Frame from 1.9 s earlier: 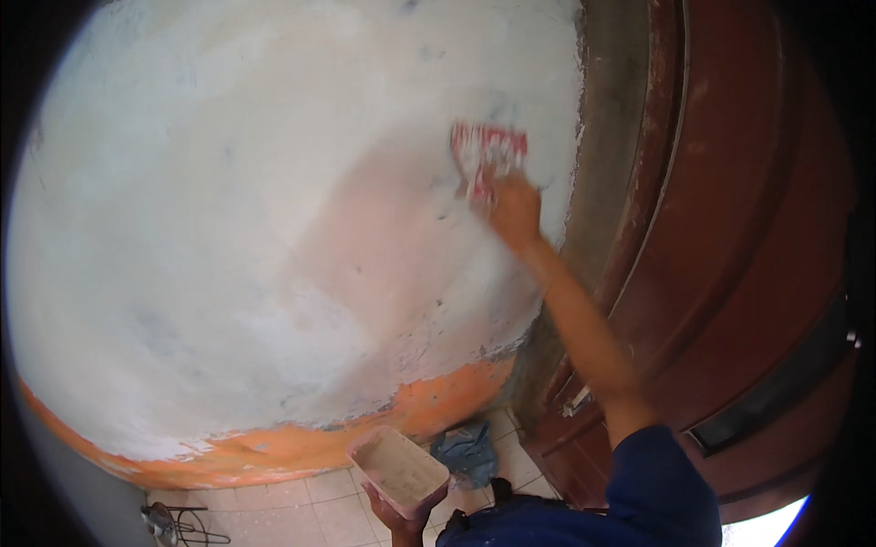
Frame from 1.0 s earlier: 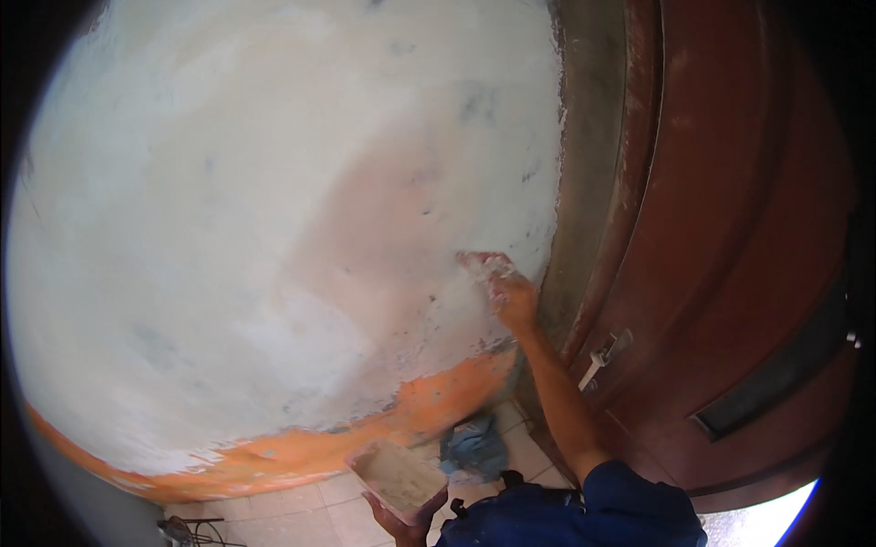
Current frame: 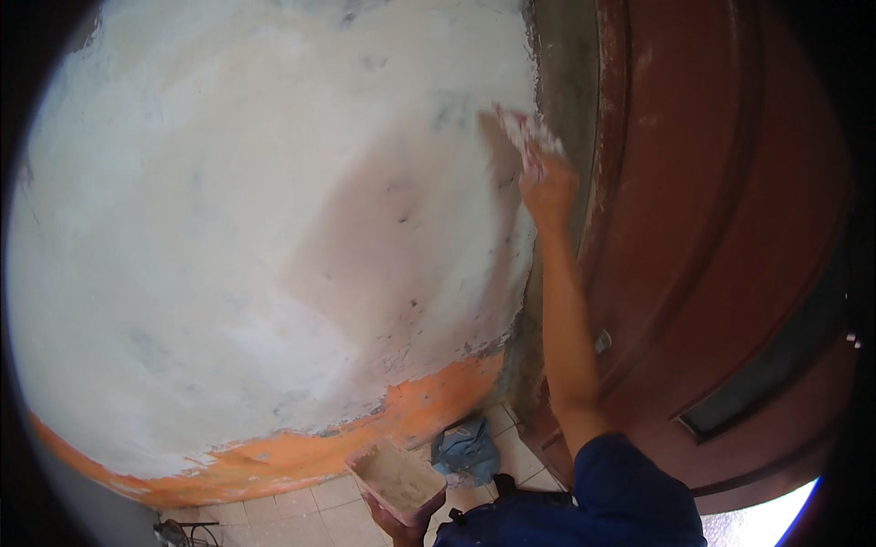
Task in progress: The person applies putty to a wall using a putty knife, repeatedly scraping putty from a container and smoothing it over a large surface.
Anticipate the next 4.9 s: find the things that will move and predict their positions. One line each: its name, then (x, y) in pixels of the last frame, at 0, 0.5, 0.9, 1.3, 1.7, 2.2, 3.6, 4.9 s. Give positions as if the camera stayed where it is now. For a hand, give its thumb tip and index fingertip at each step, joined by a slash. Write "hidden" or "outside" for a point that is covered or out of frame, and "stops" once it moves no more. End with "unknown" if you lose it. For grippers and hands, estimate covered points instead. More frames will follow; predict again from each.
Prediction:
red putty knife: (532, 139) (512, 257) (518, 119) (504, 218) (536, 131) (525, 235) (538, 203) (492, 240)
right hand: (529, 170)/(529, 142) (509, 275)/(513, 251) (513, 158)/(519, 122) (504, 235)/(504, 208) (535, 161)/(531, 133) (517, 263)/(523, 239) (530, 237)/(538, 206) (481, 275)/(485, 250)

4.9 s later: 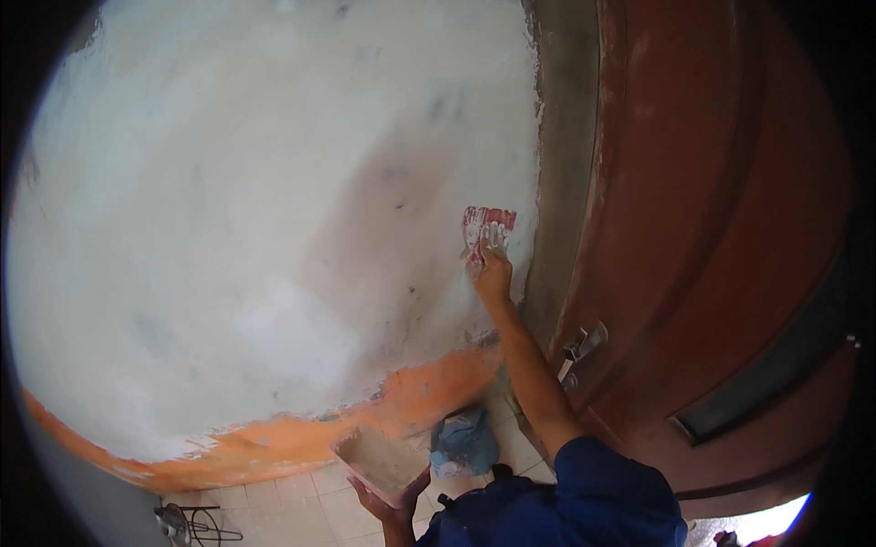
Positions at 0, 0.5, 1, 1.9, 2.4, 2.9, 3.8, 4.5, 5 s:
red putty knife: (487, 230) (489, 204) (520, 163) (483, 195) (499, 134) (488, 254) (520, 142) (498, 226) (480, 245)
pink rectangular putty container: (382, 465) (380, 469) (371, 473) (366, 478) (368, 466) (362, 473) (365, 466) (357, 468) (359, 470)
left hand: (349, 481)/(372, 450) (348, 487)/(369, 457) (341, 491)/(359, 461) (342, 494)/(360, 465) (340, 482)/(360, 455) (332, 489)/(351, 460) (337, 483)/(355, 454) (331, 485)/(348, 456) (334, 487)/(350, 459)
right hand: (476, 265)/(481, 239) (473, 237)/(483, 211) (498, 202)/(513, 172) (470, 230)/(473, 201) (482, 178)/(491, 147) (480, 288)/(482, 270) (505, 184)/(517, 152) (486, 261)/(493, 241) (472, 279)/(474, 255)

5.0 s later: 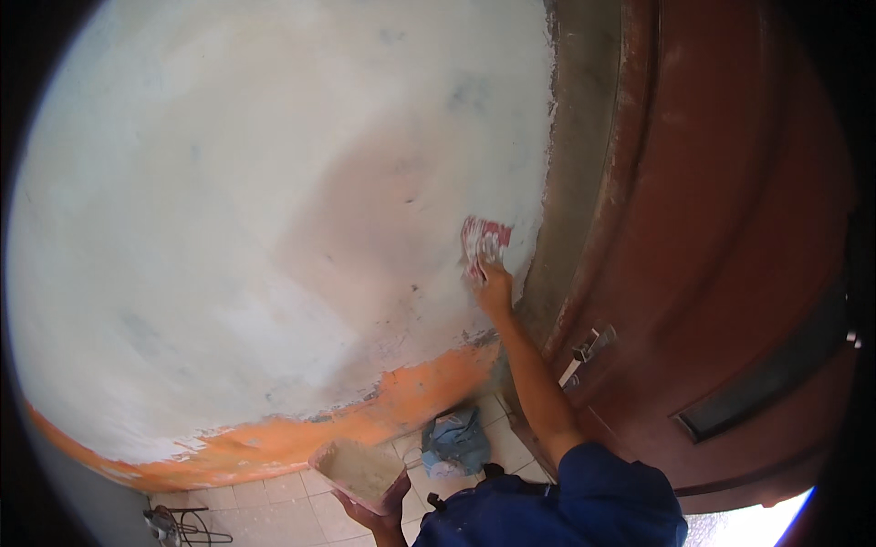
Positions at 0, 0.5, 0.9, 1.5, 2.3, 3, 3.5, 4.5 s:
red putty knife: (485, 242) (497, 185) (527, 165) (484, 277) (502, 251) (474, 295) (447, 263) (354, 244)
pink rectangular putty container: (359, 475) (363, 471) (366, 466) (352, 474) (356, 471) (361, 474) (357, 477) (348, 510)
left hand: (334, 492)/(349, 463) (336, 487)/(352, 458) (337, 483)/(357, 454) (326, 491)/(342, 460) (328, 489)/(345, 458) (333, 491)/(351, 459) (332, 495)/(348, 465) (321, 528)/(334, 497)
right hand: (475, 277)/(478, 252) (479, 223)/(486, 195) (516, 207)/(523, 174) (483, 297)/(483, 281) (499, 281)/(503, 264) (475, 315)/(472, 296) (435, 292)/(436, 269) (357, 281)/(338, 260)

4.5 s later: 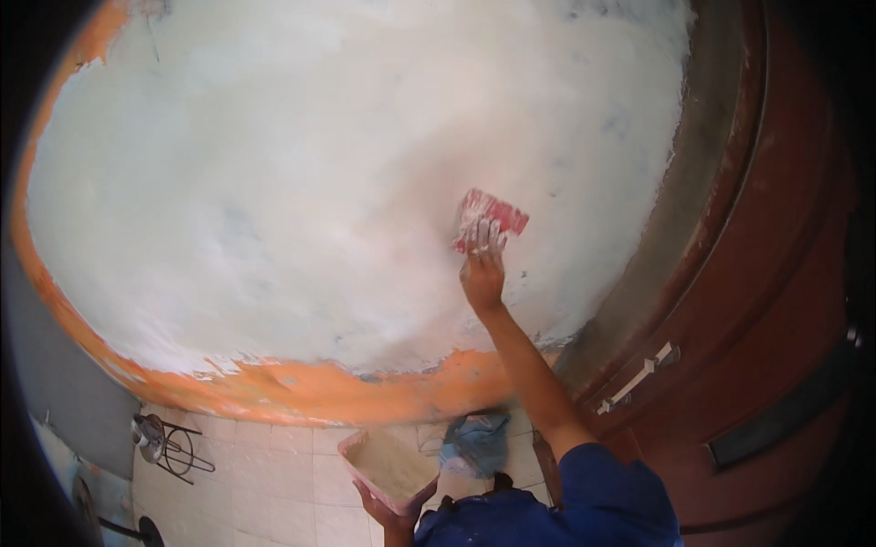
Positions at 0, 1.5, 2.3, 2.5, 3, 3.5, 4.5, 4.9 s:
red putty knife: (489, 220) (425, 242) (433, 308) (432, 379) (427, 350) (414, 248) (404, 283) (418, 311)
pink rectangular putty container: (390, 468) (340, 455) (312, 444) (303, 463) (298, 475) (306, 466) (315, 423) (311, 410)
left hand: (355, 480)/(380, 451) (310, 465)/(331, 443) (285, 453)/(309, 432) (276, 472)/(298, 450) (275, 484)/(296, 463) (280, 475)/(302, 453) (289, 431)/(309, 415) (285, 417)/(307, 403)
right hand: (478, 254)/(472, 228) (412, 269)/(408, 243) (422, 336)/(417, 314) (430, 389)/(428, 371) (441, 368)/(440, 349) (406, 273)/(406, 248) (390, 301)/(393, 280) (412, 328)/(410, 311)

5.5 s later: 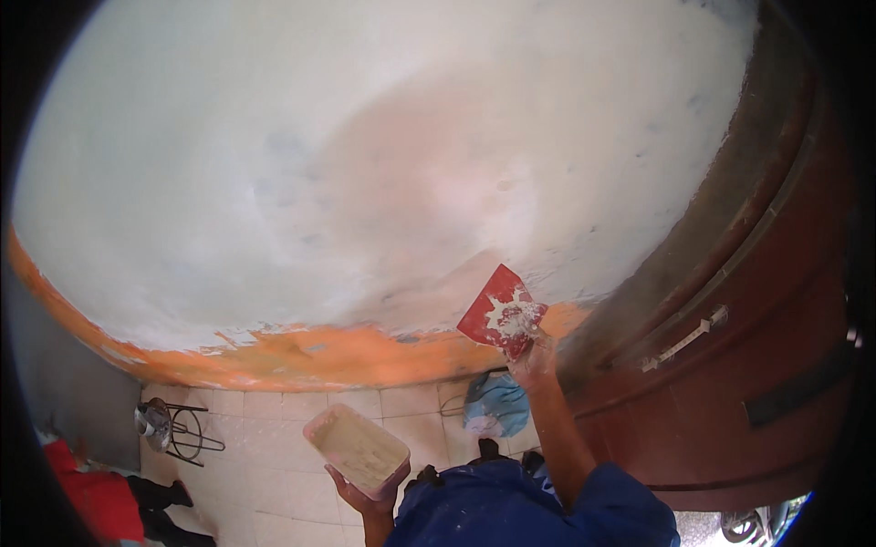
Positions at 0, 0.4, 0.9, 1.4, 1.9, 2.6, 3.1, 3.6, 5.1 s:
red putty knife: (502, 312) (531, 206) (478, 273) (500, 226) (538, 199) (465, 239) (492, 199) (470, 262) (474, 253)
pink rectangular putty container: (357, 449) (358, 455) (361, 459) (360, 461) (365, 461) (359, 458) (350, 458) (350, 464) (329, 473)
left hand: (329, 467)/(347, 440) (328, 472)/(351, 441) (332, 480)/(352, 450) (329, 479)/(351, 448) (332, 476)/(354, 447) (328, 475)/(352, 446) (319, 474)/(342, 443) (322, 482)/(343, 453) (307, 492)/(319, 463)
right hand: (526, 319)/(518, 309) (547, 242)/(544, 208) (490, 294)/(477, 271) (501, 257)/(496, 231) (545, 228)/(548, 201) (491, 243)/(486, 232) (521, 197)/(517, 181) (487, 277)/(481, 266) (502, 247)/(500, 232)

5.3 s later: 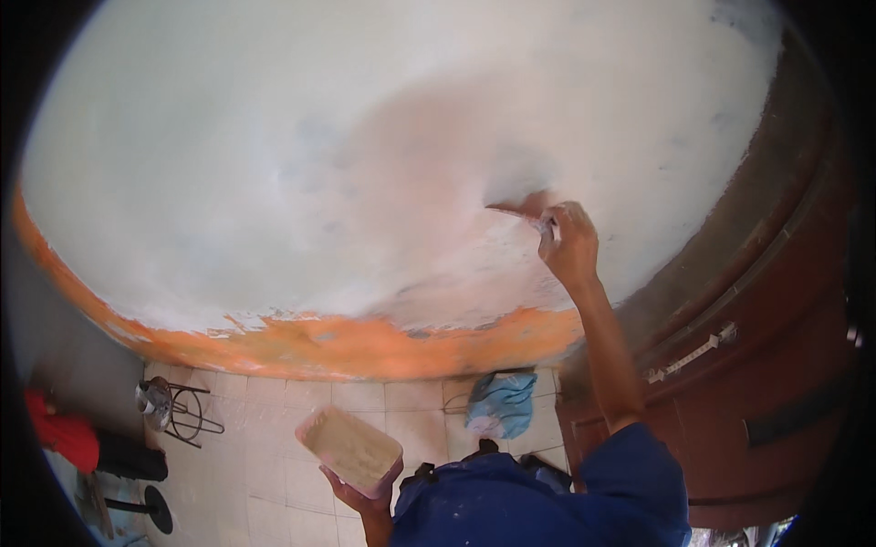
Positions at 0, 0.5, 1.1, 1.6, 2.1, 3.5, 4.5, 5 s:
red putty knife: (526, 208) (552, 149) (568, 151) (504, 265) (522, 179) (505, 215) (488, 294) (468, 328)
pink rectangular putty container: (350, 450) (363, 446) (360, 445) (359, 444) (361, 448) (356, 449) (351, 460) (346, 471)
left hand: (323, 468)/(338, 439) (336, 463)/(356, 438) (334, 463)/(352, 435) (332, 462)/(351, 436) (332, 465)/(352, 438) (328, 468)/(345, 440) (324, 473)/(343, 447) (335, 487)/(337, 461)
right hand: (552, 225)/(547, 209) (582, 159)/(568, 132) (598, 174)/(585, 151) (508, 287)/(498, 267) (516, 215)/(513, 182) (488, 240)/(492, 213) (485, 316)/(479, 292) (475, 345)/(468, 325)

